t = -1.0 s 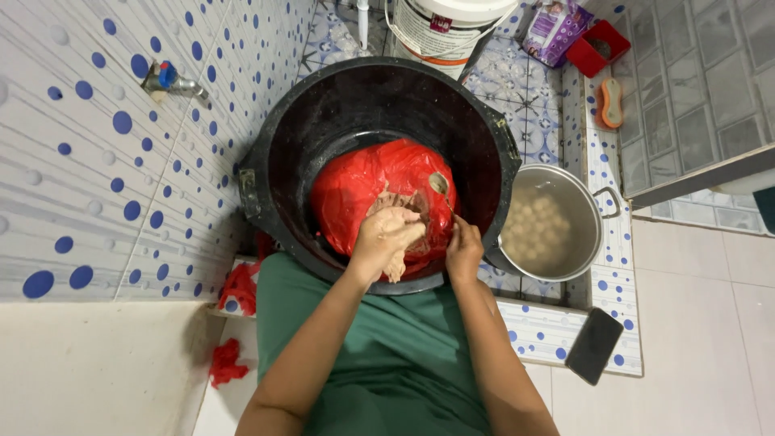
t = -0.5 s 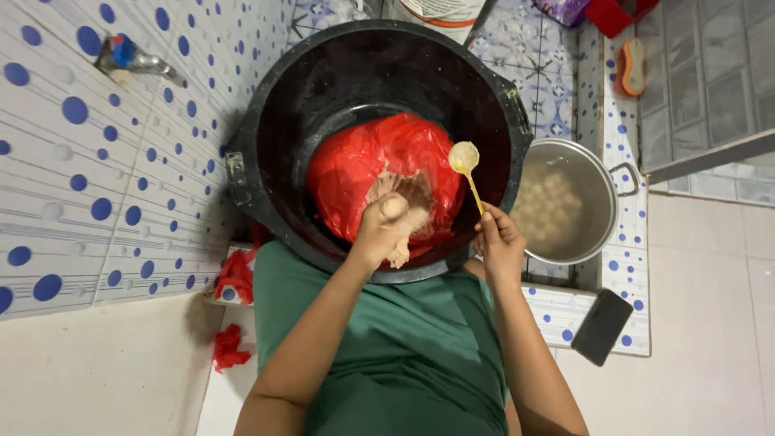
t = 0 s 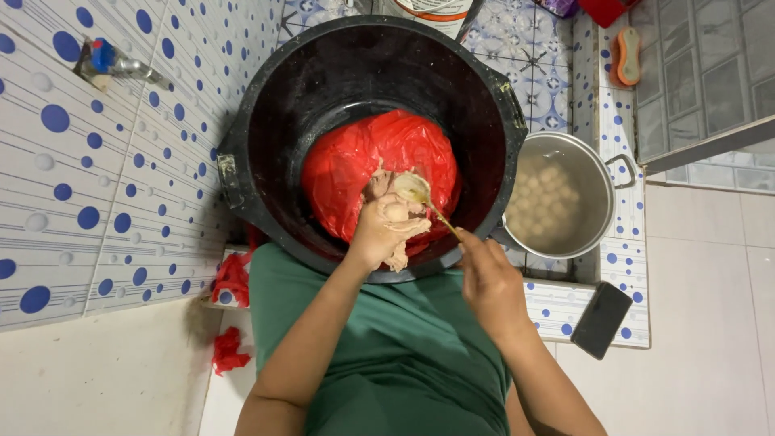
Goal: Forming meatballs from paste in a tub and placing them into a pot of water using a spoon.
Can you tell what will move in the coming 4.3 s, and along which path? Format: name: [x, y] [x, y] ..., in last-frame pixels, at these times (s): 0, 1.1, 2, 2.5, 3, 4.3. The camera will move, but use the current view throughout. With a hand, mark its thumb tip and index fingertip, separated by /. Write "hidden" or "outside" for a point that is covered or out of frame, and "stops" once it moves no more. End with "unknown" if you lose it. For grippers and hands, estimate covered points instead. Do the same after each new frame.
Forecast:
gold metal spoon: [431, 207] [514, 215] [595, 193] [671, 261] hidden [424, 252]
round raw meatball: [396, 212] [501, 187] hidden hidden hidden hidden
handful of beige meat paste: [401, 234] [394, 213] [393, 213] [386, 220] [382, 220] [374, 204]
left hand: [426, 226]/[413, 204] [402, 215]/[400, 215] [413, 209]/[391, 216] [402, 222]/[384, 223] [403, 215]/[375, 217] [395, 200]/[389, 199]
right hand: [467, 248]/[457, 233] [535, 237]/[529, 249] [570, 287]/[558, 310] [624, 382]/[622, 423] unknown

